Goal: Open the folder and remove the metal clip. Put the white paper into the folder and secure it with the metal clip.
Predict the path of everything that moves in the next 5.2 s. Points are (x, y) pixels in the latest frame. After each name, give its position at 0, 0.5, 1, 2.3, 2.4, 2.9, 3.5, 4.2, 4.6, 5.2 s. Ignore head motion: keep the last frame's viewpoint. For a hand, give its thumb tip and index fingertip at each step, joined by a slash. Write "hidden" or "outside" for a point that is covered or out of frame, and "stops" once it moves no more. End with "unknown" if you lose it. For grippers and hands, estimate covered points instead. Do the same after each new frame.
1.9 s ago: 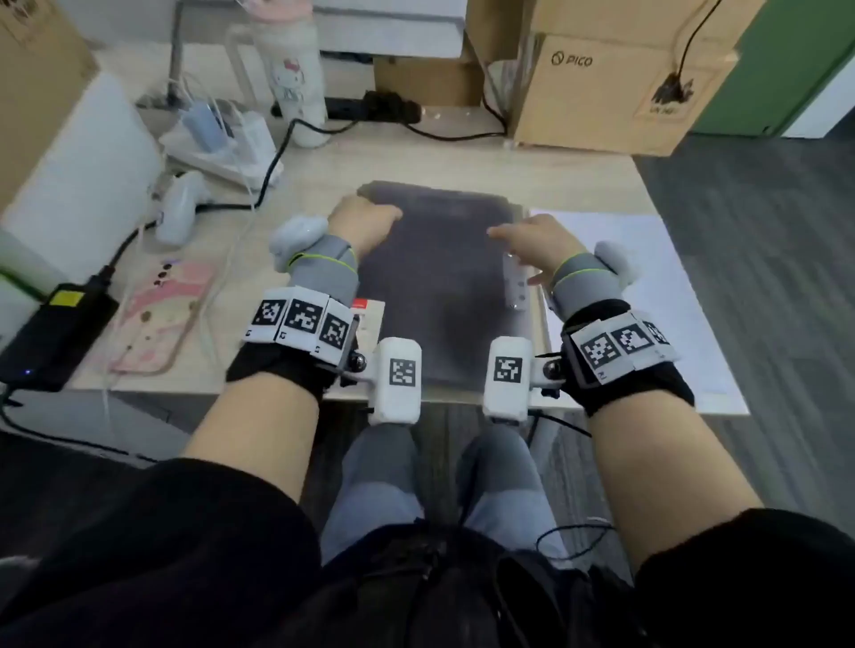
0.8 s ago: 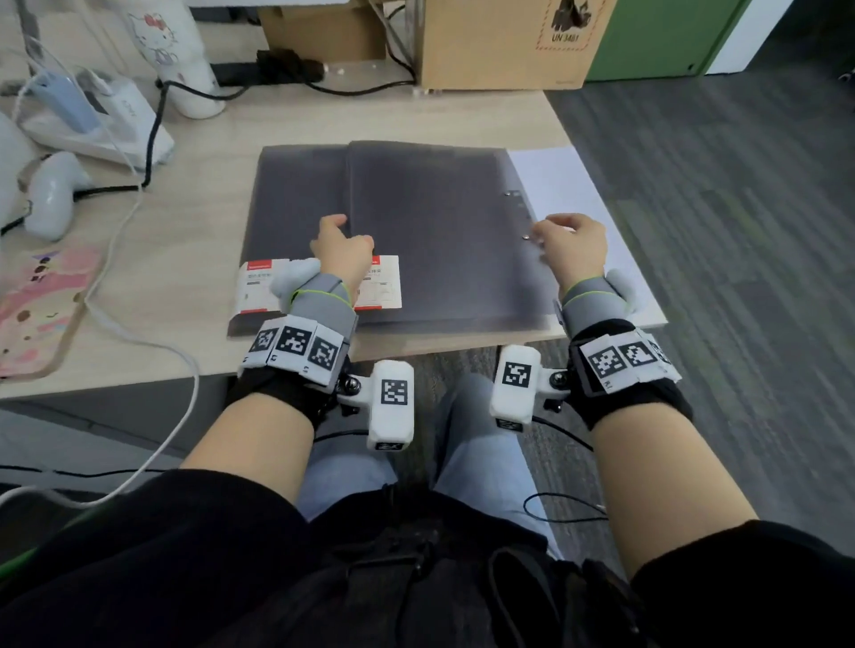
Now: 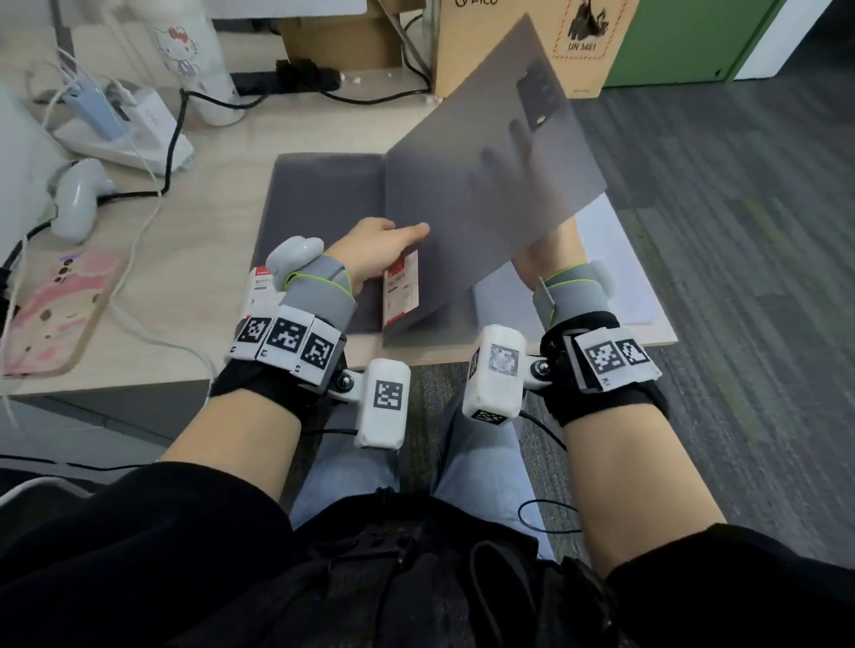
translucent gray folder: (468, 207) (337, 213) (375, 222) (414, 248) stops
left hand: (429, 222)/(417, 241) (235, 76)/(299, 96) (184, 232)/(195, 229) (262, 189)/(265, 173) (300, 188)/(306, 173) (434, 178)/(440, 171) (445, 160)/(447, 159) (475, 128)/(482, 129) (451, 156)/(492, 138) (472, 208)/(503, 194)
right hand: (511, 201)/(495, 188) (257, 107)/(270, 82) (226, 211)/(235, 203) (312, 215)/(314, 209) (360, 205)/(362, 196) (458, 210)/(519, 183) (457, 201)/(517, 169) (456, 198)/(516, 168) (460, 193)/(517, 168) (502, 211)/(520, 216)

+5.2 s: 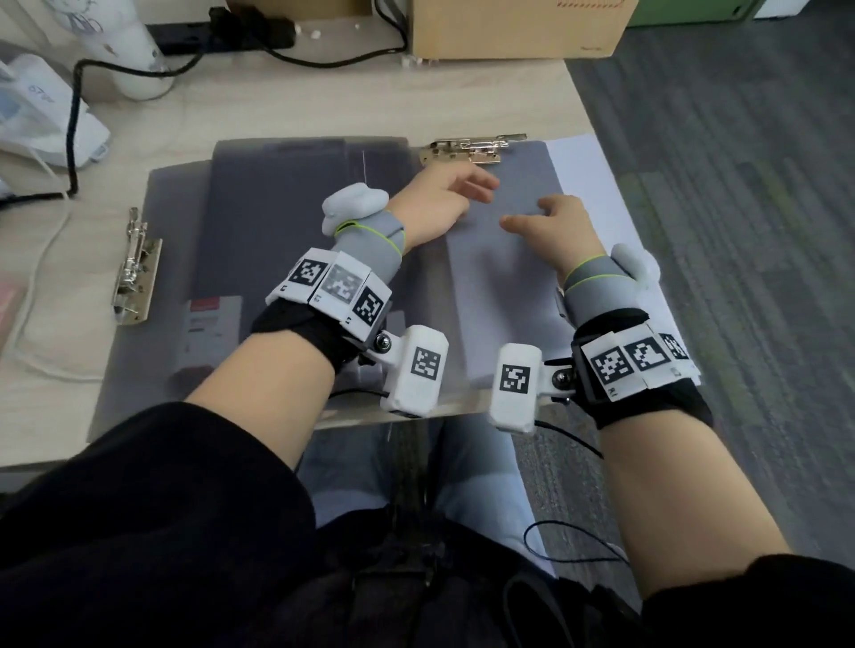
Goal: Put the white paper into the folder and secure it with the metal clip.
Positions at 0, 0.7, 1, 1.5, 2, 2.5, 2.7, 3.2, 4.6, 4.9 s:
white paper sheet: (594, 207) (594, 207) (596, 221) (604, 207) (647, 109) (556, 74) (562, 75) (533, 83) (460, 269) (460, 269)
left hand: (453, 213)/(492, 193) (477, 280)/(502, 253) (479, 280)/(503, 258) (480, 281)/(506, 259) (480, 255)/(490, 235) (425, 179)/(417, 160) (426, 177)/(422, 174) (383, 84)/(403, 99) (365, 229)/(387, 214) (372, 226)/(392, 198)
right hand: (490, 215)/(513, 218) (608, 280)/(637, 260) (606, 281)/(639, 256) (628, 262)/(625, 250) (792, 150)/(773, 122) (622, 227)/(632, 197) (603, 167)/(603, 178) (657, 111)/(659, 103) (555, 232)/(541, 235) (494, 222)/(489, 207)

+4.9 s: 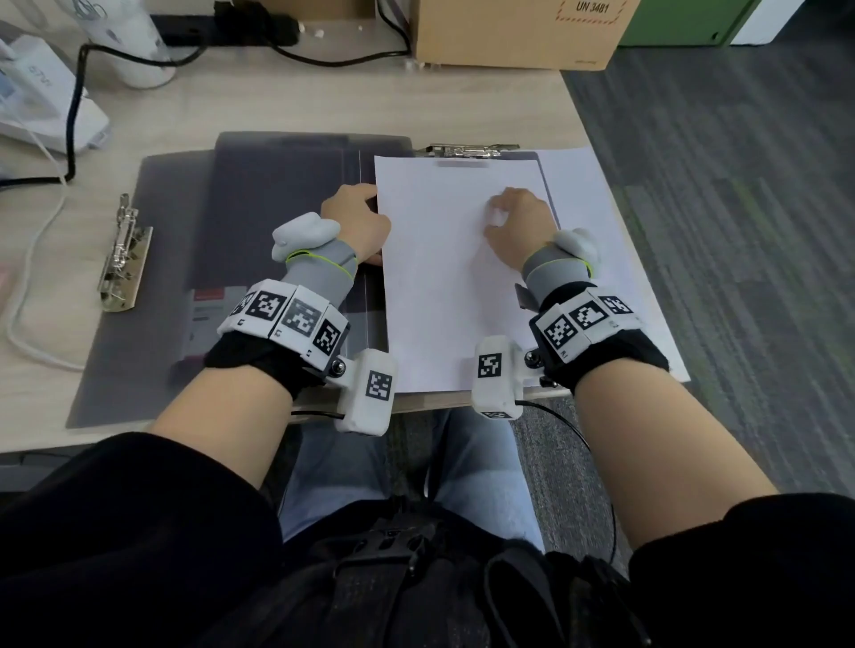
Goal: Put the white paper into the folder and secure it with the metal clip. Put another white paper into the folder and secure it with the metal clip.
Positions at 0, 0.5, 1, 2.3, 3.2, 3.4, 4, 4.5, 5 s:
left hand: (379, 222)/(398, 195) (374, 219)/(400, 203) (376, 220)/(391, 224) (423, 202)/(433, 175) (426, 205)/(436, 177) (422, 204)/(435, 177) (430, 215)/(435, 177) (513, 305)/(519, 259) (523, 325)/(539, 272)
right hand: (498, 222)/(492, 208) (493, 220)/(511, 206) (485, 219)/(522, 196) (444, 110)/(432, 140) (430, 147)/(465, 132) (428, 146)/(469, 126) (466, 167)/(489, 148) (543, 253)/(549, 245) (603, 298)/(637, 278)

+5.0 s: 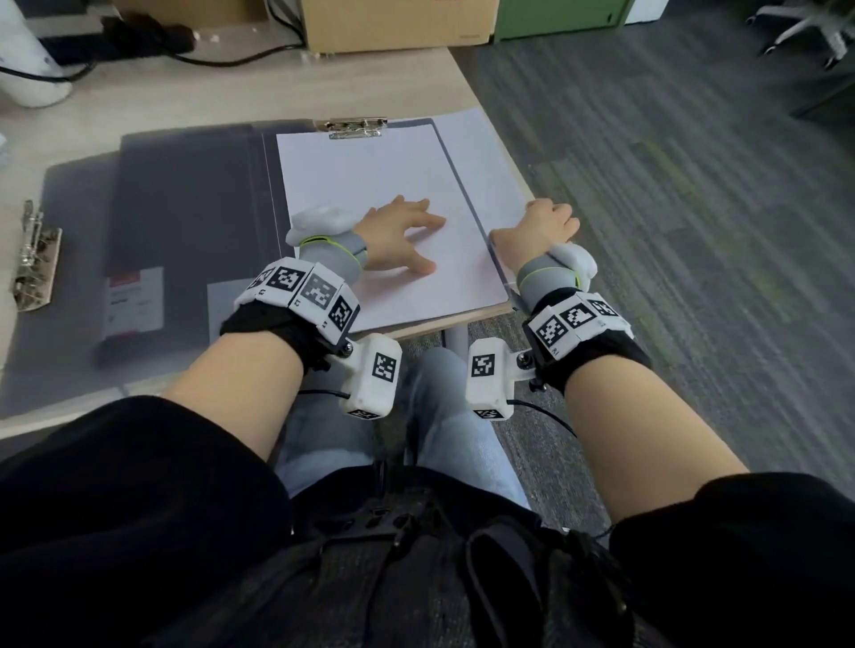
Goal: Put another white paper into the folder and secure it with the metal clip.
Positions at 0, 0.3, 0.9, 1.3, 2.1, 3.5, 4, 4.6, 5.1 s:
white paper sheet: (488, 180) (486, 182) (479, 154) (448, 64) (280, 26) (186, 246) (182, 251) (178, 253) (173, 261)
left hand: (433, 266)/(442, 218) (432, 267)/(442, 219) (432, 263)/(444, 215) (417, 220)/(413, 194) (155, 72)/(173, 76) (50, 290)/(39, 266) (55, 299)/(43, 263) (59, 305)/(44, 261) (63, 304)/(53, 240)
right hand: (505, 234)/(532, 212) (513, 235)/(531, 211) (516, 199)/(507, 194) (558, 79)/(536, 67) (389, 148)/(380, 126) (221, 230)/(247, 217) (208, 235)/(249, 199) (202, 241)/(251, 195) (127, 285)/(150, 211)

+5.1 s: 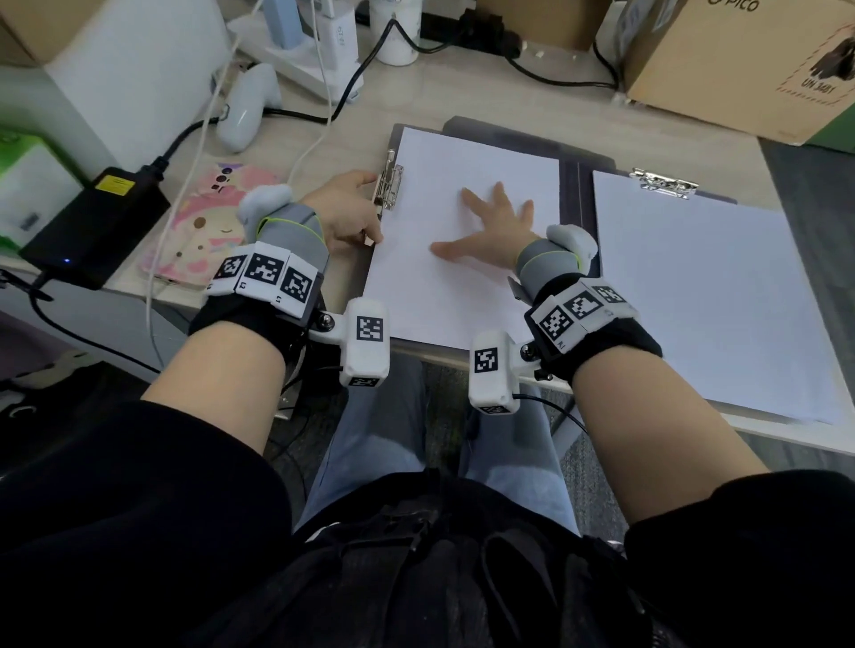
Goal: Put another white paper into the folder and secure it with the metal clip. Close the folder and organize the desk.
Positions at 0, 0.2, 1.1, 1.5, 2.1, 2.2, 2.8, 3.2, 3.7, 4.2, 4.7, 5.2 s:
translucent gray folder: (577, 234) (577, 234) (577, 234) (580, 260) (587, 319) (632, 312) (820, 303) (734, 313) stops
translucent gray folder: (508, 138) (508, 138) (508, 138) (508, 138) (508, 138) (508, 138) (508, 138) (508, 138) (544, 254) (518, 215) (633, 178) (727, 301)
white paper sheet: (465, 240) (469, 239) (465, 239) (465, 239) (534, 181) (590, 212) hidden hidden hidden hidden hidden hidden
left hand: (375, 239)/(385, 183) (382, 234)/(405, 182) (381, 230)/(386, 207) (387, 243)/(390, 244) (483, 88)/(515, 94) (556, 46)/(614, 69) (715, 302)/(729, 276) (672, 300)/(683, 282) (497, 256)/(432, 232) (448, 196)/(446, 170) (526, 166)/(521, 132) (632, 278)/(622, 280)
right hand: (434, 247)/(467, 191) (431, 249)/(463, 188) (434, 251)/(464, 192) (430, 246)/(463, 198) (514, 181)/(519, 146) (593, 155)/(577, 113) outside (816, 346)/(817, 323) (591, 276)/(610, 244) (567, 245)/(589, 246) (693, 233)/(724, 227) (790, 343)/(832, 332)

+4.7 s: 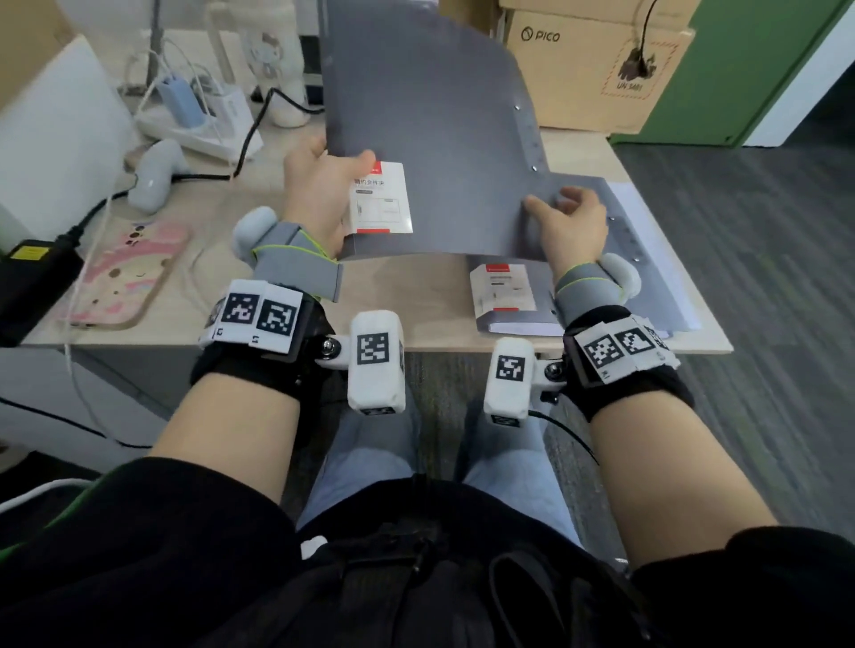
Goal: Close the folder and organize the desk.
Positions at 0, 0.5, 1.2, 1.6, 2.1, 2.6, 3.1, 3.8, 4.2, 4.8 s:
translucent gray folder: (561, 261) (561, 261) (513, 266) (406, 285) (388, 313) (437, 318) stops
translucent gray folder: (434, 147) (555, 242) (508, 195) (400, 212) (384, 229) (385, 229) (385, 229) (385, 229) (398, 234) (441, 175)
white paper sheet: (651, 240) (651, 240) (651, 240) (651, 240) (651, 240) (520, 208) (606, 222) (615, 249) stops
left hand: (373, 163)/(365, 139) (502, 245)/(497, 250) (447, 196)/(451, 206) (340, 224)/(346, 229) (315, 240)/(314, 245) (431, 258)/(422, 228) (479, 254)/(453, 221) (511, 261)/(509, 222) (370, 238)/(349, 214) (364, 204)/(334, 171)
right hand: (528, 195)/(558, 189) (642, 271)/(676, 258) (598, 220)/(642, 219) (487, 240)/(521, 235) (527, 254)/(544, 240) (555, 255)/(566, 260) (654, 271)/(679, 281) (638, 283)/(688, 256) (492, 262)/(495, 270) (534, 221)/(556, 205)

